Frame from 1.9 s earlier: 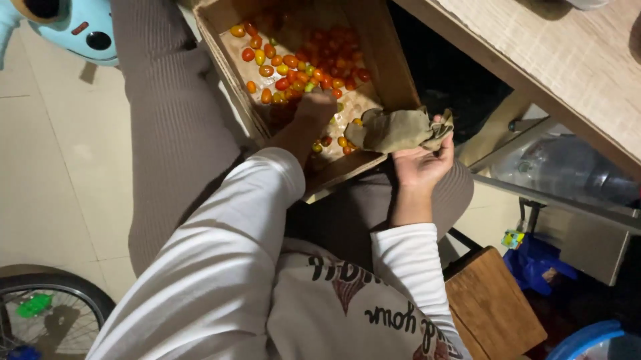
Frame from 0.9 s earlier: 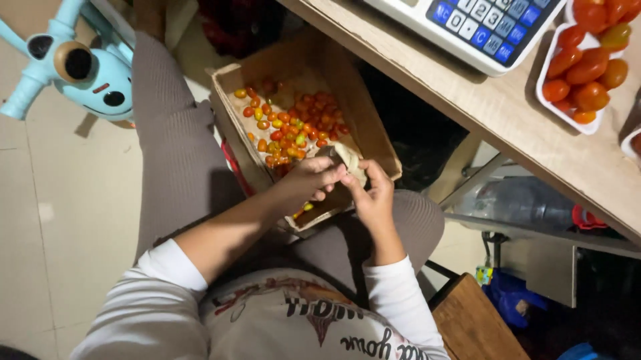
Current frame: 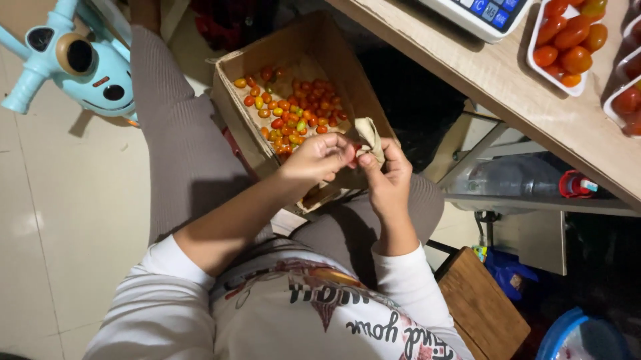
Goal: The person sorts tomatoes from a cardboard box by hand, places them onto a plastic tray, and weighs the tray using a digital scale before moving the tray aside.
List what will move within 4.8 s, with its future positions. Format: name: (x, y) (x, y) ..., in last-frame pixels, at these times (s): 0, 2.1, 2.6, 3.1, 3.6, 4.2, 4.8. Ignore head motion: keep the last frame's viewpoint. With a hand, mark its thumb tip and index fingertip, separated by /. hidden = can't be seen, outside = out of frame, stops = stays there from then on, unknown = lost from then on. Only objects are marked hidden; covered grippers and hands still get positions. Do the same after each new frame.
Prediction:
beige wiping cloth: (368, 141) (369, 156) (363, 155) (365, 150) (433, 111) (411, 80) (416, 96)
orange cherry tomato: hidden hidden hidden hidden (403, 52) (391, 91) (391, 106)
left hand: (355, 147)/(356, 152) (388, 77)/(407, 58) (303, 137)/(298, 138) (311, 136)/(314, 134) (402, 68)/(401, 33) (393, 102)/(385, 77) (392, 99)/(404, 76)
right hand: (361, 153)/(364, 149) (394, 147)/(384, 144) (392, 142)/(381, 139) (380, 140)/(374, 137) (473, 98)/(483, 78) (400, 103)/(409, 73) (400, 110)/(410, 99)

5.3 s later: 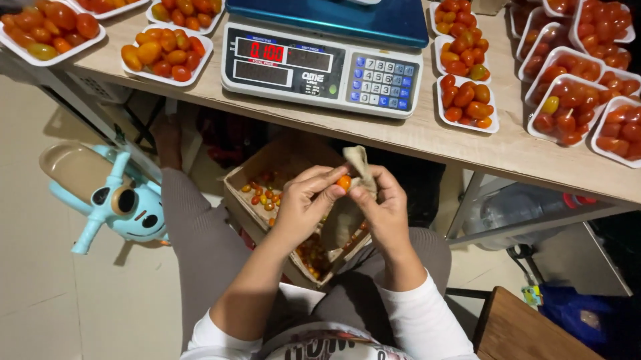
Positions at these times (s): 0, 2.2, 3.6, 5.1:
beige wiping cloth: (358, 178) (420, 206) (390, 209) (393, 200)
left hand: (346, 186)/(350, 168) (345, 170)/(337, 167) (321, 199)/(325, 184) (335, 252)/(334, 232)
right hand: (351, 187)/(356, 173) (442, 188)/(439, 190) (402, 188)/(405, 183) (419, 189)/(423, 184)

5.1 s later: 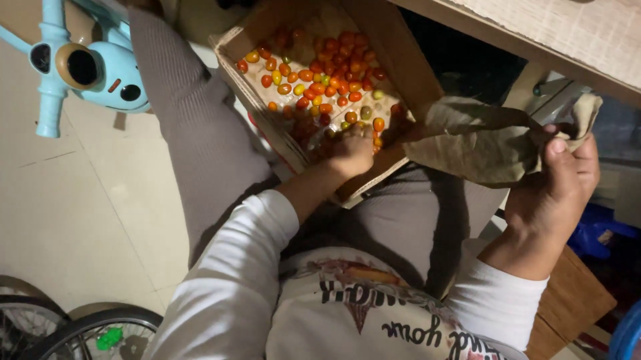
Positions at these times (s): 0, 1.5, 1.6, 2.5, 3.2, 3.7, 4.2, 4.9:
beige wiping cloth: (491, 143) (464, 147) (457, 139) (408, 161) (421, 139) (444, 143) (447, 152) (454, 160)
red-orange cherry tomato: hidden (373, 100) (386, 105) (388, 172) hidden hidden hidden hidden
left hand: (365, 154)/(368, 127) (363, 112)/(375, 89) (380, 114)/(394, 91) (390, 153)/(392, 157) unknown
right hand: (554, 141)/(562, 128) (506, 134)/(514, 127) (469, 132)/(487, 119) (399, 158)/(402, 156) (424, 137)/(415, 121) (455, 140)/(448, 124) (498, 133)/(490, 126) (501, 155)/(494, 143)

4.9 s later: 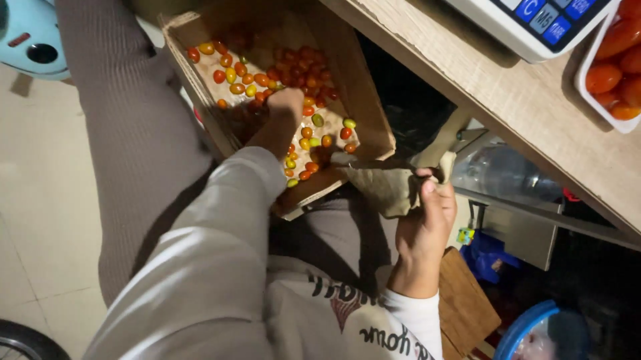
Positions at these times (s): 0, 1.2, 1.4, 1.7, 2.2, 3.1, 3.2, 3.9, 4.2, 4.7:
beige wiping cloth: (393, 184) (395, 178) (383, 181) (381, 198) (356, 174) (581, 131) outside outside outside outside
red cherry tomato: hidden (356, 185) (355, 193) (369, 214) (345, 187) hidden hidden hidden hidden hidden
left hand: (295, 106)/(295, 106) (354, 200)/(361, 154) (365, 216)/(369, 191) (369, 228)/(381, 201) (352, 219)/(363, 193) unknown
right hand: (432, 184)/(428, 173) (381, 190)/(386, 171) (382, 185)/(376, 179) (406, 185)/(386, 168) (362, 172)/(354, 169) (623, 53)/outside outside outside outside outside

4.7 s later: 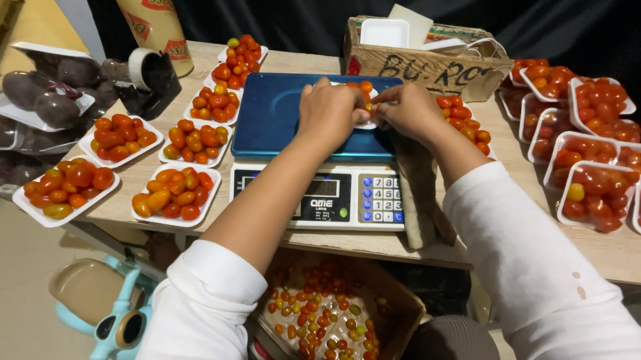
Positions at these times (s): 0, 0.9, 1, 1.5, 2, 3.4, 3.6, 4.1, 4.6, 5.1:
beige wiping cloth: (419, 188) (429, 279) (431, 291) (367, 356) (363, 357) (378, 302) (385, 295) (371, 346) (381, 332) (377, 335)
red cherry tomato: hidden hidden hidden hidden hidden (339, 300) (352, 307) (360, 328) (362, 339) (357, 339)
left hand: (361, 116)/(360, 107) (255, 347)/(259, 356) (261, 348)/(266, 346) (324, 310)/(320, 308) (326, 302)/(325, 305) (335, 305)/(337, 290) (348, 312)/(351, 295) (353, 333)/(357, 314) (361, 344)/(355, 324) (359, 351)/(347, 328)

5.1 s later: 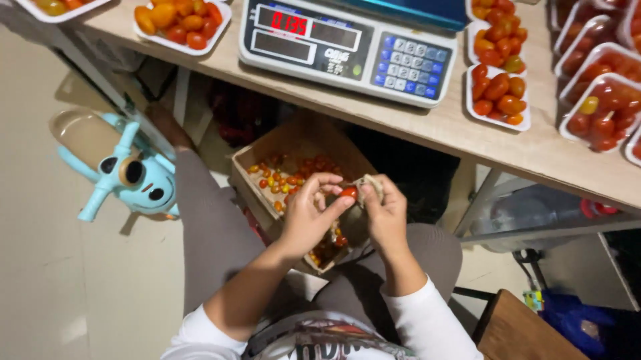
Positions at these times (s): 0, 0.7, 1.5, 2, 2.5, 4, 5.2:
beige wiping cloth: (367, 195) (357, 202) (330, 242) (331, 239) (377, 210) (378, 216) (370, 213)
red cherry tomato: (349, 194) (343, 200) outside hidden hidden hidden hidden
left hand: (349, 201)/(341, 183) (339, 193)/(340, 185) outside outside (314, 113)/(307, 119) (305, 205)/(308, 207) (336, 200)/(335, 205)
right hand: (363, 185)/(359, 187) (345, 193)/(349, 194) (332, 236)/(332, 214) (336, 214)/(331, 210) (411, 192)/(402, 189) (397, 200)/(388, 194) (390, 200)/(382, 194)

